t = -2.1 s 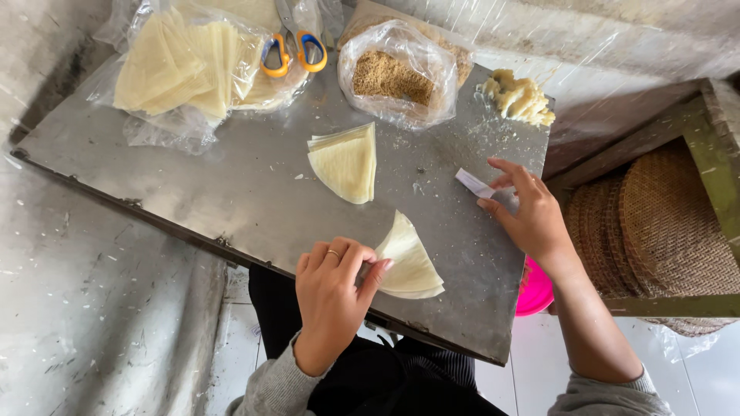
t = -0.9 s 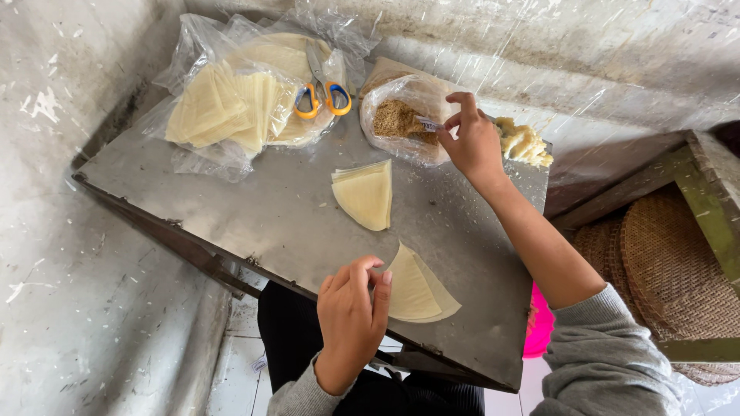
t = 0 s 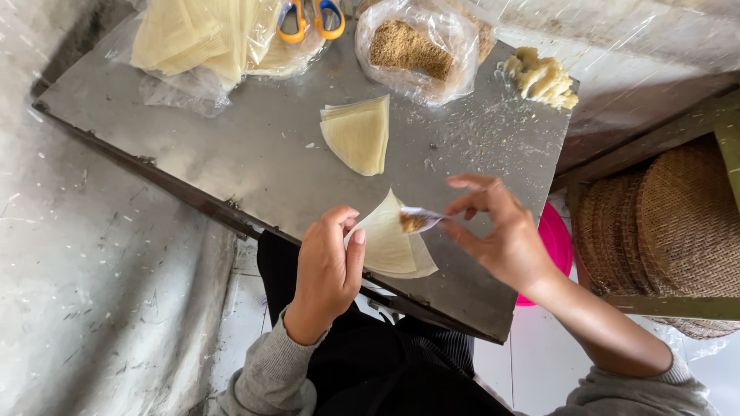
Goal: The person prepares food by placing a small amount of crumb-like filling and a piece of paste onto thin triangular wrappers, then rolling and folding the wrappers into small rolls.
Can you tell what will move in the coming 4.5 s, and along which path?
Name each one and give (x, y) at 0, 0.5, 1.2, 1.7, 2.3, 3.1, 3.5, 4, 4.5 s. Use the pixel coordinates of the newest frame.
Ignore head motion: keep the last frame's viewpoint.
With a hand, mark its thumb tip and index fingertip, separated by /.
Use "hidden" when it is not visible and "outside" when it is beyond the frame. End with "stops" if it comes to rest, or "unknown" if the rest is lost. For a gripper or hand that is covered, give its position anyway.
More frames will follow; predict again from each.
small white paper scoop: (421, 218) (376, 243) (462, 199) (465, 193) stops
left hand: (359, 232)/(352, 213) (353, 234)/(341, 219) (370, 262)/(359, 247) (388, 290)/(375, 255) (382, 263)/(377, 257) (382, 236)/(380, 235) (385, 261)/(378, 249) (385, 253)/(380, 247) (380, 250)/(381, 244)
right hand: (445, 226)/(457, 180) (404, 254)/(368, 248) (489, 198)/(488, 183) (421, 254)/(420, 215) (411, 280)/(409, 215) (403, 248)/(395, 212) (419, 273)/(410, 250) (416, 263)/(409, 247) (420, 263)/(411, 244)

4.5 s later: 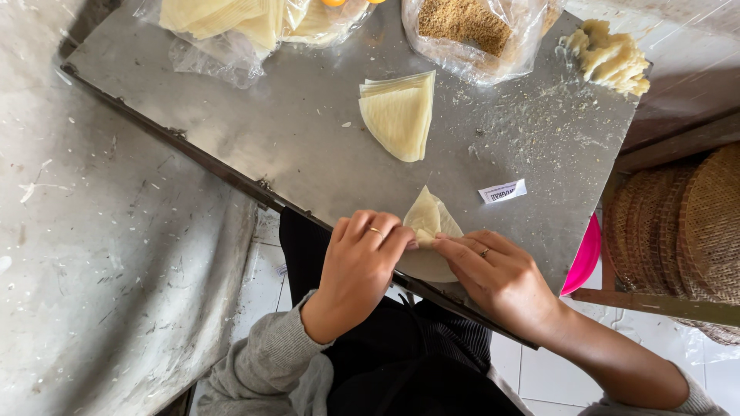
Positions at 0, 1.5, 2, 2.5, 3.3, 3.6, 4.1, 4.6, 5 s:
thin triangular wrapper: (427, 224) (424, 216) (423, 211) (423, 212) (418, 194) (415, 166) (413, 174) (457, 220) (471, 224)
left hand: (407, 244)/(408, 237) (416, 235)/(412, 228) (411, 217)/(404, 216) (415, 224)/(414, 216) (406, 193)/(404, 190) (411, 170)/(407, 162) (423, 218)/(402, 182) (451, 229)/(462, 210) (460, 231)/(469, 214)
right hand: (450, 259)/(442, 239) (440, 227)/(442, 216) (437, 217)/(429, 207) (437, 227)/(436, 212) (443, 208)/(430, 185) (450, 193)/(418, 158) (436, 182)/(425, 164) (464, 234)/(467, 210) (479, 242)/(477, 209)

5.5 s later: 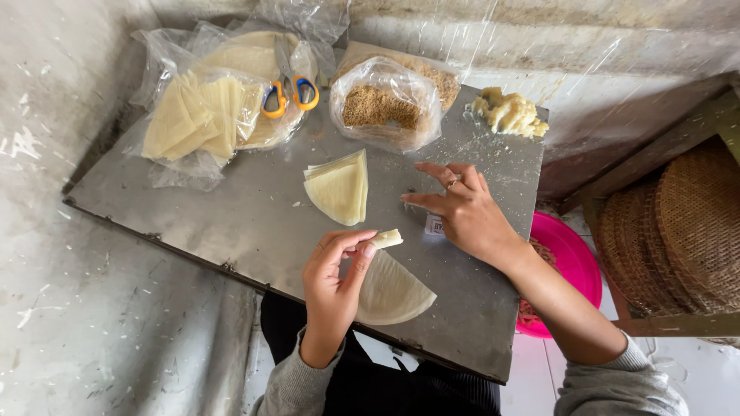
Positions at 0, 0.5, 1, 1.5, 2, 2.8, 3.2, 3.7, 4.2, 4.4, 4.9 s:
thin triangular wrapper: (386, 239) (388, 242) (388, 241) (391, 246) (391, 247) (603, 207) hidden hidden hidden hidden hidden
thin triangular wrapper: (392, 291) (392, 291) (392, 291) (392, 291) (392, 291) (399, 281) (410, 258) (400, 251) (403, 253) (400, 246) (406, 248)
left hand: (372, 246)/(374, 231) (373, 248)/(374, 236) (377, 250)/(376, 236) (379, 252)/(378, 237) (377, 252)/(375, 238) (380, 267)/(363, 253) (392, 240)/(391, 230) (387, 238)/(375, 219) (384, 244)/(373, 219) stops
right hand: (454, 206)/(407, 195) (454, 212)/(415, 204) (444, 236)/(402, 238) (436, 245)/(398, 253) (429, 249)/(393, 254) (615, 220)/(640, 212) (598, 205)/(608, 190) (528, 143)/(502, 122) (525, 141)/(496, 134) (525, 139)/(494, 127) (444, 227)/(402, 213)

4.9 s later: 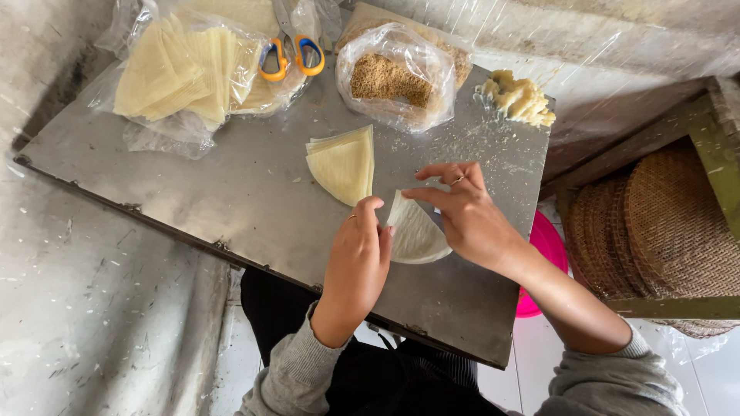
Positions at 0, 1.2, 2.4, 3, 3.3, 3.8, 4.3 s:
right hand: (450, 212)/(409, 195) (448, 215)/(408, 192) (459, 221)/(409, 203) (439, 224)/(410, 197) (426, 231)/(400, 201) (428, 220)/(400, 191) (451, 235)/(408, 201)

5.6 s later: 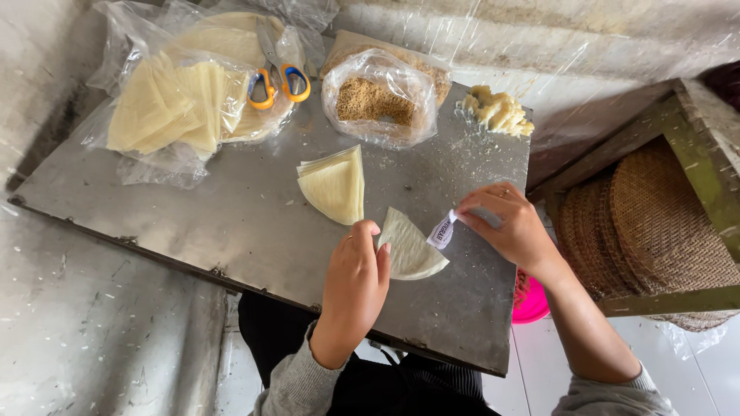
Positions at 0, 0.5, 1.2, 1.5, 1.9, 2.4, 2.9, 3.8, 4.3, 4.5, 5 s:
small white paper scoop: (443, 230) (430, 226) (382, 107) (382, 109) (404, 121) (413, 247) (438, 208) (432, 197) stops
thin triangular wrapper: (408, 248) (406, 250) (407, 253) (408, 253) (407, 254) (408, 250) (411, 251) (412, 240) (409, 240) (410, 236) (401, 225)
left hand: (385, 246)/(374, 232) (387, 249)/(376, 234) (389, 250)/(377, 234) (390, 250)/(378, 235) (387, 250)/(374, 236) (385, 257)/(380, 238) (390, 262)/(385, 240) (407, 272)/(398, 249) (394, 273)/(399, 258) (394, 260)/(396, 256) (400, 251)/(391, 238)
right hand: (462, 220)/(461, 206) (439, 221)/(415, 207) (395, 107)/(397, 104) (399, 111)/(398, 104) (423, 129)/(422, 118) (449, 249)/(430, 236) (460, 215)/(461, 205) (430, 256)/(437, 231) (425, 274)/(429, 244) (421, 279)/(423, 247) (406, 246)/(416, 230)

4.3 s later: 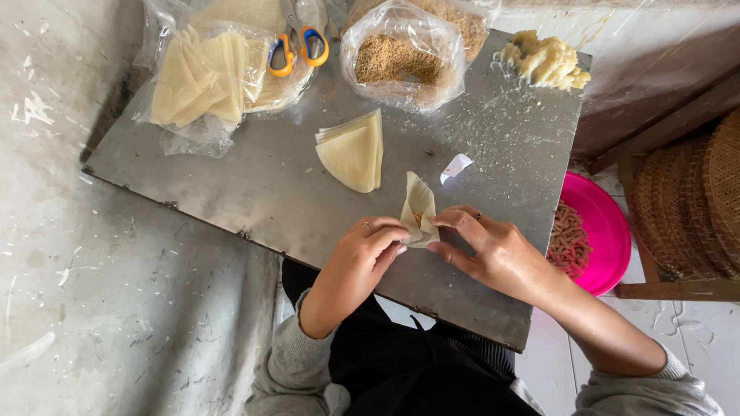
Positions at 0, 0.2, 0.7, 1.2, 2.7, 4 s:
thin triangular wrapper: (420, 215) (421, 211) (414, 198) (417, 203) (412, 208) (418, 245)
left hand: (403, 249)/(407, 234) (403, 236)/(405, 232) (413, 227)/(404, 212) (405, 222)/(401, 214) (407, 229)/(404, 224) (412, 250)/(400, 234)
right hand: (436, 252)/(440, 219) (432, 256)/(435, 223) (420, 221)/(428, 204) (432, 217)/(426, 197) (432, 231)/(430, 217) (459, 276)/(432, 240)

